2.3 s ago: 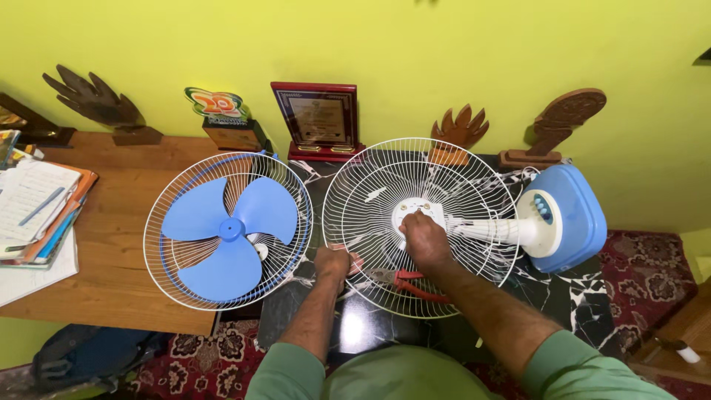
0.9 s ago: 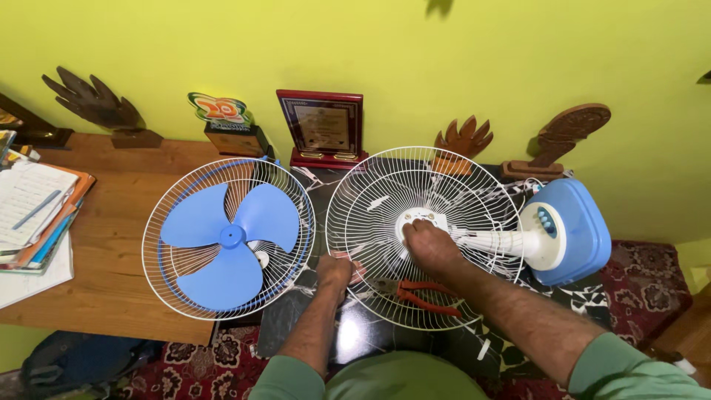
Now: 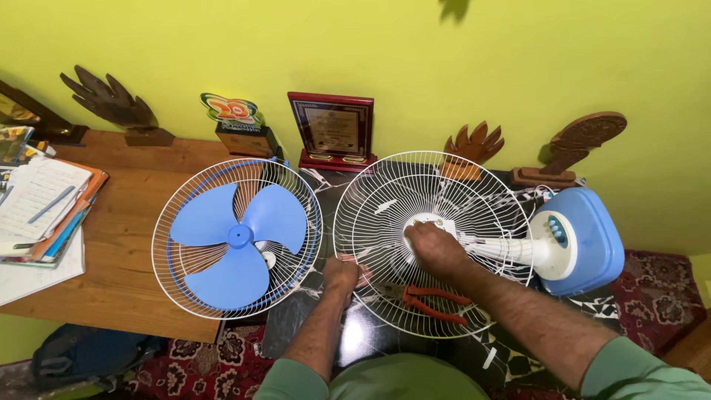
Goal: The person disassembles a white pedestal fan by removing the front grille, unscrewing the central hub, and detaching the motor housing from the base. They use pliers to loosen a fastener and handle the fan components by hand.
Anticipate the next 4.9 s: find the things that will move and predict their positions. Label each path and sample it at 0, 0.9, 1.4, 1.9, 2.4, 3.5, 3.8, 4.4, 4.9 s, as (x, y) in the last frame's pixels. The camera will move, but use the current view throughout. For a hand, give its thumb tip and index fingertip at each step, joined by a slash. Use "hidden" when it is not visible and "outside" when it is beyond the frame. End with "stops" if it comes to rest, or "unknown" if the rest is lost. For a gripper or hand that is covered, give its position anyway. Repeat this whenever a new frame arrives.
right hand: (414, 243)/(408, 235) (421, 248)/(413, 236) (415, 246)/(407, 242) (418, 243)/(411, 237) (416, 242)/(410, 244) (567, 270)/(553, 245) (525, 323)/(521, 319) (544, 299)/(524, 304) (518, 272)/(505, 271)

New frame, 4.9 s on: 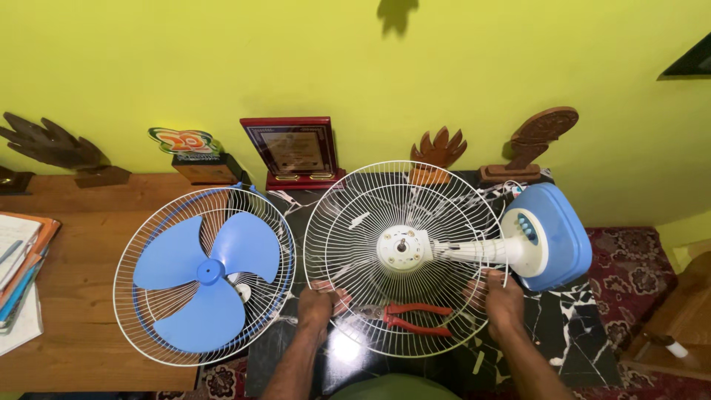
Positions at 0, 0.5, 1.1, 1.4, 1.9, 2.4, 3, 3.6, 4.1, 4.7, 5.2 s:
white wire rear fan grille: (403, 251) (404, 243) (387, 232) (413, 245) (412, 238) (414, 225) stops
red-handled pliers: (397, 316) (400, 313) (407, 309) (421, 328) (427, 319) (426, 312) (430, 311) stops
left hand: (338, 291)/(333, 282) (331, 283)/(334, 280) (316, 294)/(322, 260) (329, 293)/(341, 262) (332, 293)/(342, 261) (330, 283)/(340, 251) (334, 283)/(343, 252) (336, 281)/(346, 251) stops
right hand: (494, 271)/(483, 270) (501, 264)/(489, 261) (484, 215)/(486, 218) (438, 236)/(438, 231) (430, 250)/(433, 247) (435, 199)/(426, 200) (418, 207)/(421, 206) (421, 208)/(425, 211) (423, 205)/(426, 208) (457, 189)/(453, 190) (443, 200)/(430, 207)

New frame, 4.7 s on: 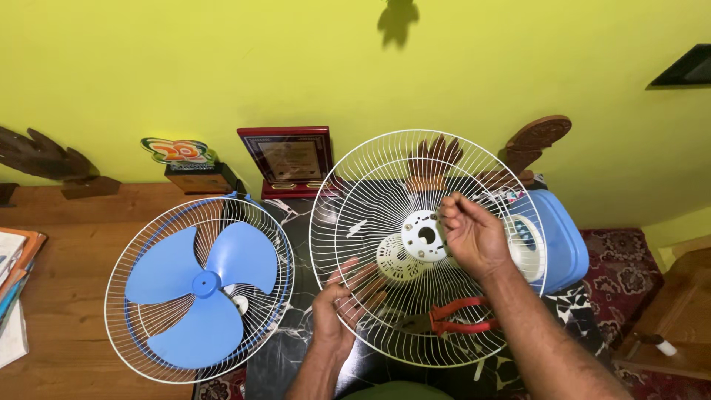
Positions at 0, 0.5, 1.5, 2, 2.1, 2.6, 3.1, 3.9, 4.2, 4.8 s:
white wire rear fan grille: (427, 238) (422, 235) (417, 233) (417, 229) (417, 229) (425, 233) (408, 217) (404, 226) (404, 226) (403, 232)
red-handled pliers: (442, 320) (440, 316) (440, 313) (440, 308) (441, 310) (447, 314) (439, 292) (437, 298) (437, 297) (431, 309)
left hand: (347, 290)/(355, 259) (345, 289)/(353, 260) (340, 291)/(349, 262) (345, 292)/(350, 260) (346, 291)/(351, 260) (349, 291)/(355, 261) (345, 286)/(348, 256) (343, 297)/(345, 267) (344, 296)/(345, 266) (340, 302)/(343, 271)
right hand: (462, 197)/(458, 198) (449, 209)/(436, 215) (431, 220)/(424, 225) (396, 219)/(415, 245) (394, 221)/(411, 242) (429, 223)/(433, 238) (547, 296)/(539, 298) (474, 305)/(468, 302) (554, 282)/(553, 276) (443, 321)/(433, 305)

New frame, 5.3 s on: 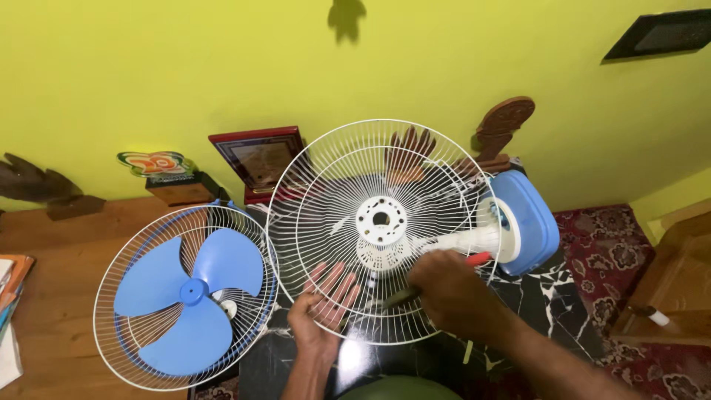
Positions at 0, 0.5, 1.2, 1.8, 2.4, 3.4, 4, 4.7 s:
white wire rear fan grille: (382, 222) (389, 209) (374, 207) (382, 207) (349, 133) (192, 246) (195, 264) (194, 279)
red-handled pliers: (420, 288) hidden hidden (483, 319) (470, 308) stops
left hand: (319, 288)/(323, 260) (321, 285)/(326, 253) (313, 288)/(313, 255) (317, 289)/(319, 253) (270, 314)/(243, 255) (128, 292)/(94, 297) (120, 291)/(103, 310) (129, 307)/(87, 321)
right hand: (424, 290)/(415, 276) (483, 308)/(491, 301) (458, 308)/(465, 302) (488, 276)/(489, 277) (474, 211)/(376, 120) (279, 257)/(277, 223) (266, 254)/(280, 232) (271, 264)/(290, 247)

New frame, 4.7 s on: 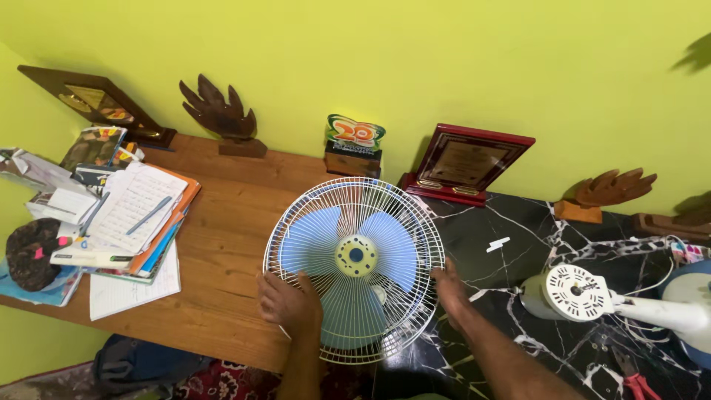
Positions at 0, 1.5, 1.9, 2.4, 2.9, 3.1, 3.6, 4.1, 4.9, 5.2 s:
left hand: (302, 272)/(264, 271) (558, 295)/(530, 272) (552, 263)/(524, 259) (542, 285)/(537, 281) (560, 285)/(554, 279) (557, 285)/(551, 281) (545, 279)/(542, 276) (599, 276)/(565, 289) (611, 282)/(554, 270) (601, 280)/(554, 271)
right hand: (435, 274)/(449, 260) (630, 361)/(608, 354) (623, 297)/(614, 310) (592, 272)/(588, 282) (590, 260)/(583, 269) (593, 258)/(585, 270) (598, 268)/(595, 281) (601, 275)/(610, 294) (594, 281)/(589, 275) (604, 281)/(592, 279)

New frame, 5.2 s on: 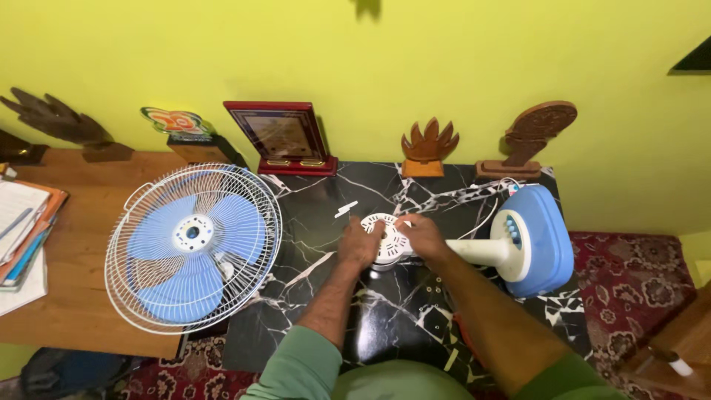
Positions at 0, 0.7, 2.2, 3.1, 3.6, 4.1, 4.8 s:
round white slotted motor cover: (382, 237) (382, 207) (156, 223) (176, 227) stops
white fan body with blue base: (505, 249) (505, 249) (505, 249) (505, 249) (499, 254) (506, 272) (489, 236)
left hand: (382, 222)/(358, 222) (327, 205)/(364, 210) (177, 263)/(177, 229) (377, 236)/(351, 219) (372, 258)/(358, 234) (351, 256)/(350, 247) (297, 222)/(342, 227)
right hand: (398, 223)/(395, 224) (410, 196)/(401, 190) (232, 230)/(234, 229) (464, 261)/(454, 261) (424, 230)/(404, 240) (439, 244)/(437, 242) (418, 227)/(408, 232)

